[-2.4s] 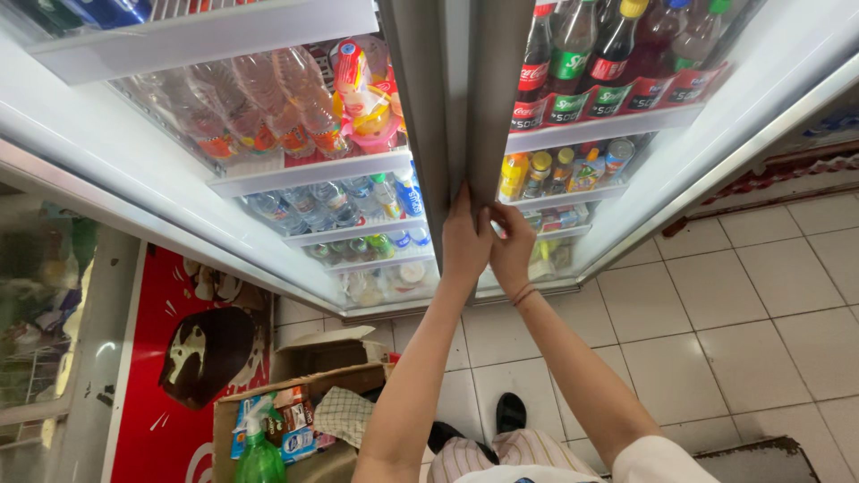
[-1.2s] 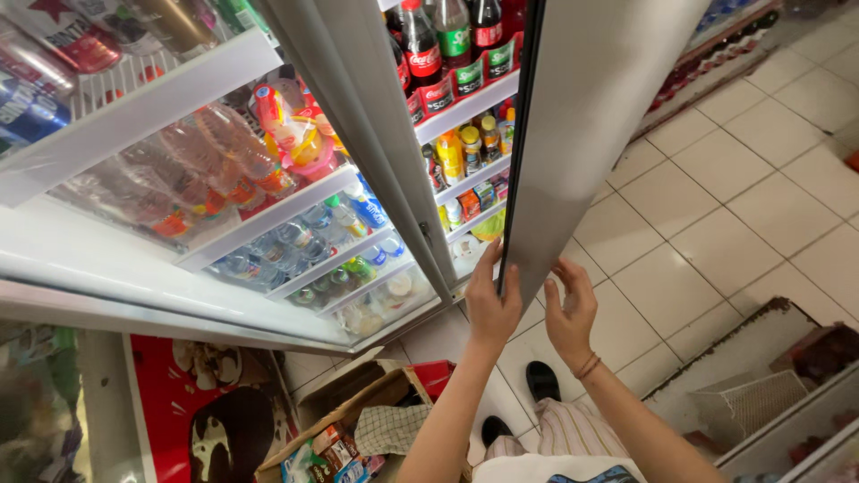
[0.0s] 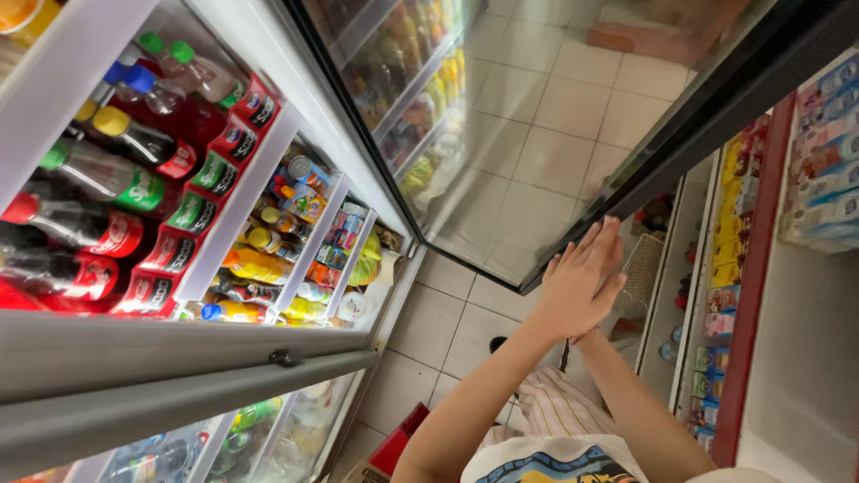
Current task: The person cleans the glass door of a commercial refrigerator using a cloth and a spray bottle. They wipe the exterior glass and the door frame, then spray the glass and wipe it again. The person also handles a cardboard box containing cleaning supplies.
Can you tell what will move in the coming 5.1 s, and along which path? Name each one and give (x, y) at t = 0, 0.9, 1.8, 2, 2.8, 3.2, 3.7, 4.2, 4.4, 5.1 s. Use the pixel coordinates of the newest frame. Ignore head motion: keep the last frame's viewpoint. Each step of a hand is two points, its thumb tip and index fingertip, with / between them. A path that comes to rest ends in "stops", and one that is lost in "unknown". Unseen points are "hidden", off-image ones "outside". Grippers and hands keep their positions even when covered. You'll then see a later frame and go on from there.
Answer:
glass refrigerator door with dark frame: (550, 127) (578, 48) outside outside (496, 88) (506, 157) (544, 298) (580, 457) stops
open cardboard box of supplies: (365, 475) (365, 475) (365, 475) (365, 475) (365, 475) (365, 475) (365, 475) (365, 475) outside outside
left hand: (622, 277)/(610, 217) (678, 157)/(657, 113) (705, 107)/(692, 61) (690, 103)/(673, 60) (647, 131)/(625, 88) (672, 183)/(648, 143) (572, 307)/(541, 293) outside outside outside
right hand: (585, 278)/(571, 251) (646, 174)/(627, 153) (606, 153)/(619, 108) (593, 157)/(606, 110) (487, 229)/(458, 209) (473, 237)/(452, 232) (481, 286)/(466, 289) (444, 350)/(433, 354) (439, 354)/(428, 359) (440, 398)/(429, 399)

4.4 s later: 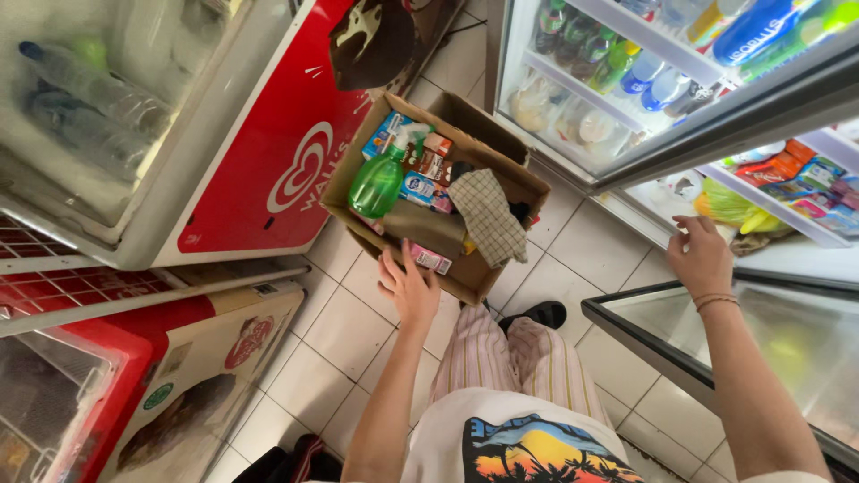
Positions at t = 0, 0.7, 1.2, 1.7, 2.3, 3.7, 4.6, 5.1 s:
open cardboard box of supplies: (435, 199) (439, 188) (474, 195) (503, 227) (482, 242) (492, 245) (499, 289) (502, 280)
smaller empty cardboard box: (479, 129) (489, 118) (507, 115) (517, 132) (490, 153) (497, 161) (464, 208) (462, 198)
left hand: (425, 273)/(401, 245) (407, 242)/(393, 235) (442, 263)/(422, 251) (464, 266)/(449, 285) (386, 189)/(385, 179) (396, 197)/(393, 186) (389, 279)/(386, 276) (397, 251)/(391, 249)
right hand: (678, 236)/(673, 223) (644, 226)/(645, 215) (646, 227)/(650, 215) (630, 250)/(642, 237) (600, 265)/(606, 254) (586, 276)/(594, 269) (598, 285)/(599, 277) (600, 297)/(602, 286)

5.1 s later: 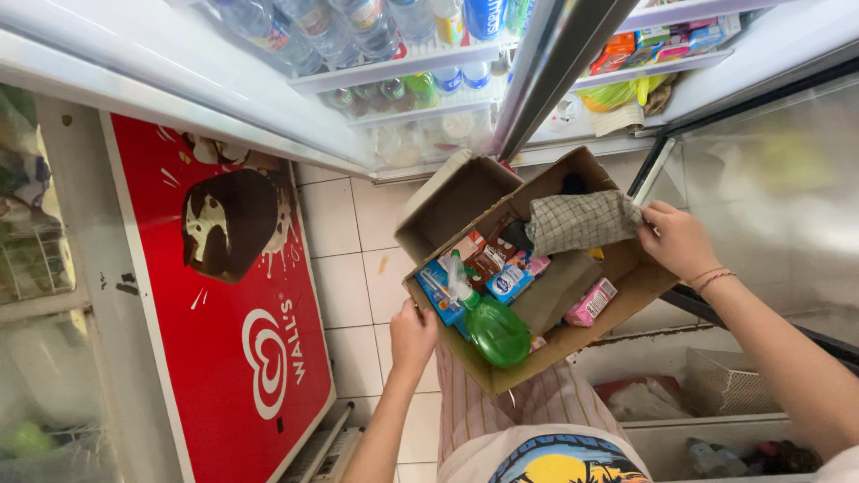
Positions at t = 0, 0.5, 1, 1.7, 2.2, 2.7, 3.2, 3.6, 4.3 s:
open cardboard box of supplies: (540, 268) (557, 275) (559, 300) (568, 290) (596, 291) (663, 286) (664, 289) (665, 285) (669, 282)
smaller empty cardboard box: (454, 205) (466, 207) (466, 207) (466, 207) (466, 207) (466, 207) (466, 207) (541, 201) (555, 197)
left hand: (428, 307)/(423, 308) (473, 245)/(468, 226) (498, 237)/(487, 238) (510, 233)/(497, 235) (529, 238)/(514, 241) (605, 220)/(587, 224) (608, 220)/(590, 224) (554, 185)/(549, 176) (558, 172)/(556, 167)
right hand: (642, 225)/(637, 213) (651, 230)/(647, 215) (650, 244)/(644, 225) (660, 245)/(656, 228) (680, 231)/(676, 212) (739, 226)/(759, 219) (733, 222)/(751, 214) (752, 222)/(769, 214) (781, 221)/(783, 216)

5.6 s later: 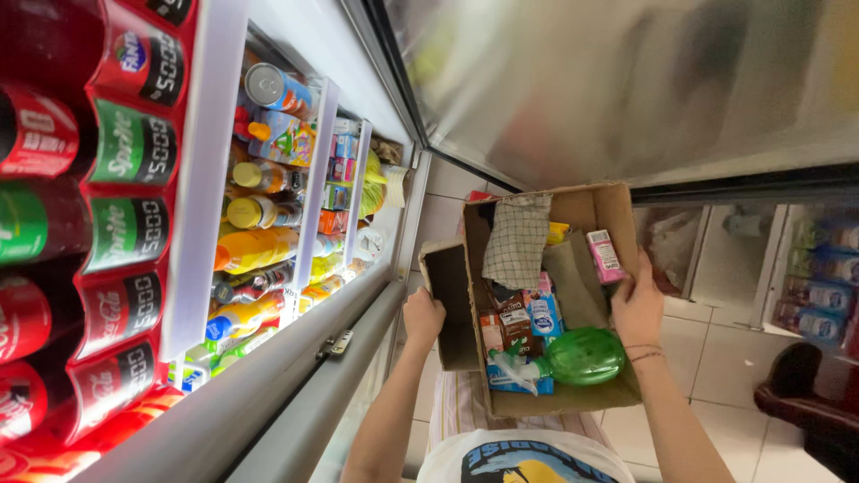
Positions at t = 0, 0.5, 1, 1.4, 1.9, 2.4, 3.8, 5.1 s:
open cardboard box of supplies: (553, 298) (541, 308) (566, 271) (561, 252) (551, 265) stops
smaller empty cardboard box: (451, 306) (441, 306) (461, 265) (466, 251) outside stops
green spray bottle: (574, 358) (574, 358) (574, 358) (574, 358) (574, 358) (586, 332) hidden hidden
left hand: (432, 300)/(428, 302) (431, 298)/(426, 300) (445, 258)/(440, 259) (444, 239)/(437, 239) (513, 271)/(509, 258) (549, 305)/(537, 292) unknown
right hand: (625, 276)/(640, 247) (620, 283)/(629, 257) (647, 260)/(657, 231) (647, 242)/(660, 211) (601, 264)/(619, 236) (582, 291)/(585, 271) unknown

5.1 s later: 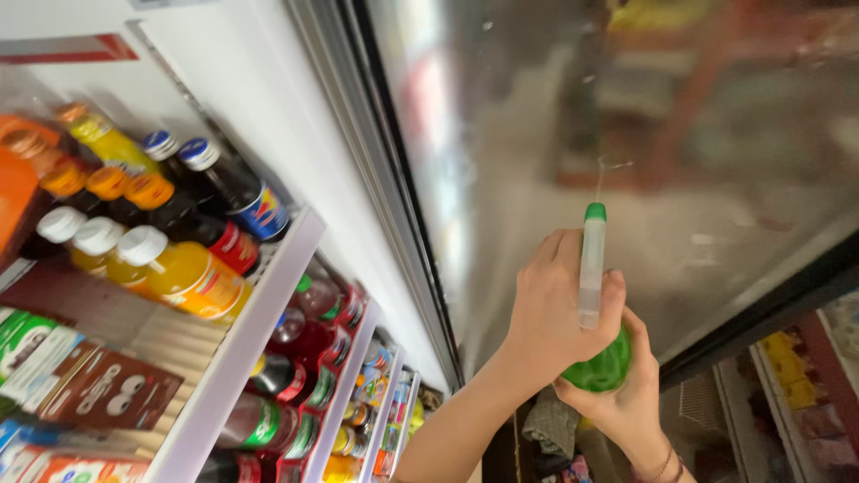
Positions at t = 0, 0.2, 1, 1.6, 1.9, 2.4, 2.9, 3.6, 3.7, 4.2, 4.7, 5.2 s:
green spray bottle: (595, 335) (563, 330) (556, 331) (453, 353) (415, 352) (421, 371) (459, 350) (436, 407) (438, 414) (493, 451) (578, 482) outside
left hand: (614, 279)/(594, 252) (572, 273)/(555, 252) (570, 280)/(556, 265) (438, 305)/(417, 289) (394, 306)/(371, 302) (391, 332)/(368, 333) (449, 297)/(425, 285) (427, 355)/(416, 347) (426, 365)/(417, 358) (486, 437)/(477, 413) (572, 446)/(569, 438) outside/(576, 424)
right hand: (557, 375)/(607, 305) (533, 368)/(575, 302) (529, 361)/(566, 313) (461, 400)/(457, 328) (431, 399)/(412, 329) (439, 420)/(415, 342) (454, 392)/(457, 322) (439, 446)/(447, 379) (443, 456)/(449, 389) outside/(510, 441) (616, 457)/(627, 427) (651, 456)/(664, 444)

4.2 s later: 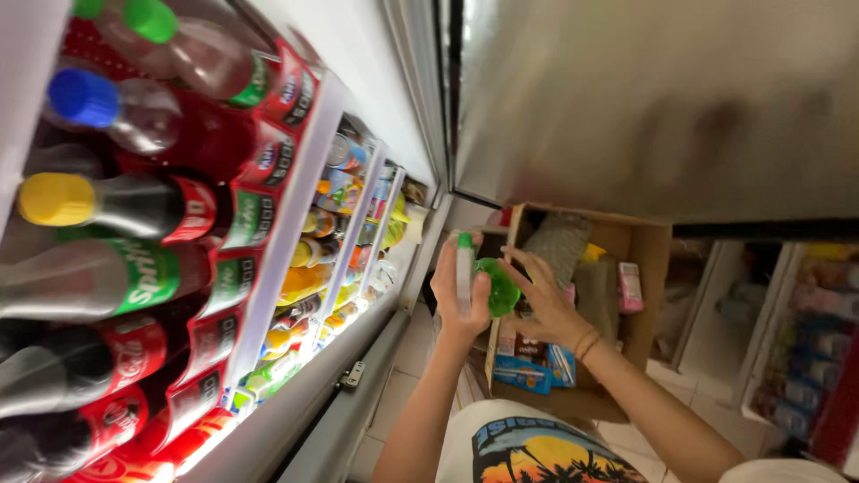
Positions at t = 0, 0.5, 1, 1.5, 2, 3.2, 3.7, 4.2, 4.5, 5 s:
green spray bottle: (489, 284) (574, 305) (590, 318) (685, 351) hidden hidden hidden hidden hidden hidden
plain beige cloth: (597, 295) (609, 258) (642, 268) (743, 202) hidden hidden hidden hidden hidden hidden
left hand: (481, 264)/(472, 234) (574, 268)/(573, 259) (600, 299)/(579, 241) (664, 230)/(672, 171) unknown
right hand: (504, 313)/(504, 259) (608, 271)/(631, 245) (649, 275)/(666, 265) (851, 316)/(732, 275) unknown

